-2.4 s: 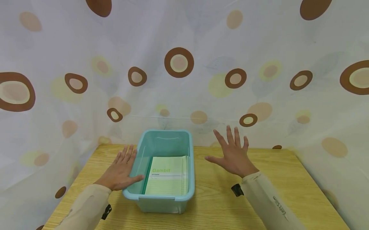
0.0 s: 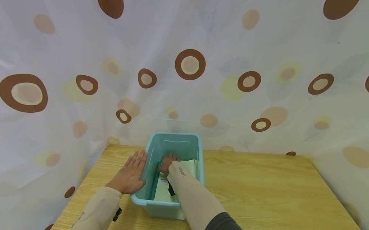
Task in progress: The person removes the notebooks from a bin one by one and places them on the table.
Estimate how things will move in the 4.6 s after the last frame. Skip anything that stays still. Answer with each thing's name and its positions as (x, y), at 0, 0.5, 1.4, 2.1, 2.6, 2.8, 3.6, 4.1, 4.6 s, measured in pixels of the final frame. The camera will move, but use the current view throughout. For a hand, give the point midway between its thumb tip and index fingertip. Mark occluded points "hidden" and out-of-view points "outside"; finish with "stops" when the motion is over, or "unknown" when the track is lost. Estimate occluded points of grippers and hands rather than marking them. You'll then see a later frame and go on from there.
light green notebook: (175, 181) (174, 180) (174, 178) (174, 166) (179, 136) (193, 123) (235, 153) (231, 167) (225, 174)
right hand: (165, 164) (164, 159) (162, 156) (162, 139) (167, 105) (183, 91) (222, 126) (216, 146) (210, 153)

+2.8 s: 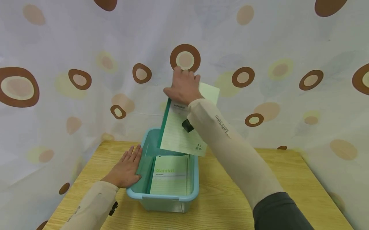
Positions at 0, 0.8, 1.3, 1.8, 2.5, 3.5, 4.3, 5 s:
light green notebook: (189, 118) (229, 148) (225, 162) (220, 169) stops
right hand: (178, 86) (217, 122) (211, 141) (205, 149) (204, 150) (201, 121) (165, 144) (157, 162)

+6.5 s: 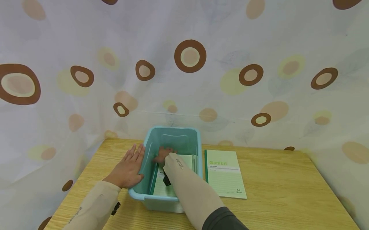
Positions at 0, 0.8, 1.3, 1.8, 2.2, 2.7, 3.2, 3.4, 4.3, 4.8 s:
light green notebook: (172, 174) (173, 171) (173, 162) (174, 143) (198, 124) (252, 136) (269, 160) (270, 166) (262, 173) (262, 175)
right hand: (162, 153) (162, 147) (161, 135) (162, 114) (186, 90) (237, 107) (252, 135) (250, 141) (242, 150) (240, 151)

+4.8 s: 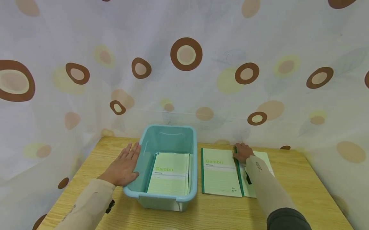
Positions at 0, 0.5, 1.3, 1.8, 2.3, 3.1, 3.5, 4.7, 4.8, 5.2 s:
light green notebook: (168, 173) (168, 173) (168, 173) (168, 173) (168, 173) (168, 173) (168, 173) (169, 168) (169, 166) (169, 153)
right hand: (236, 149) (227, 138) (173, 130) (162, 144) (160, 154) (159, 156) (159, 153) (161, 142) (161, 141) (161, 128)

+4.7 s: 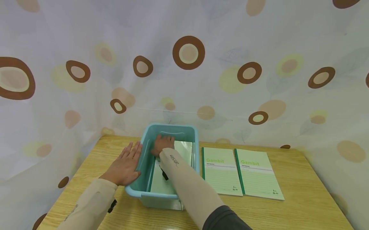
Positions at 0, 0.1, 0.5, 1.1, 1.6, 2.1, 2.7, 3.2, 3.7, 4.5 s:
light green notebook: (171, 167) (171, 166) (172, 153) (193, 125) (231, 147) (235, 187) (230, 205) (228, 210) (228, 211) (229, 207)
right hand: (162, 141) (162, 140) (162, 127) (182, 88) (215, 112) (218, 153) (210, 177) (207, 182) (207, 183) (206, 142)

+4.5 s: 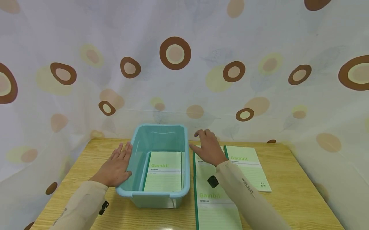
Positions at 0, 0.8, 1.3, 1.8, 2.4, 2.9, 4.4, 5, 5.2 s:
light green notebook: (162, 171) (162, 171) (162, 171) (162, 171) (155, 166) (155, 165) (156, 151) (167, 129) (183, 126)
right hand: (196, 140) (153, 139) (153, 154) (154, 157) (151, 153) (151, 151) (152, 126) (161, 100) (176, 95)

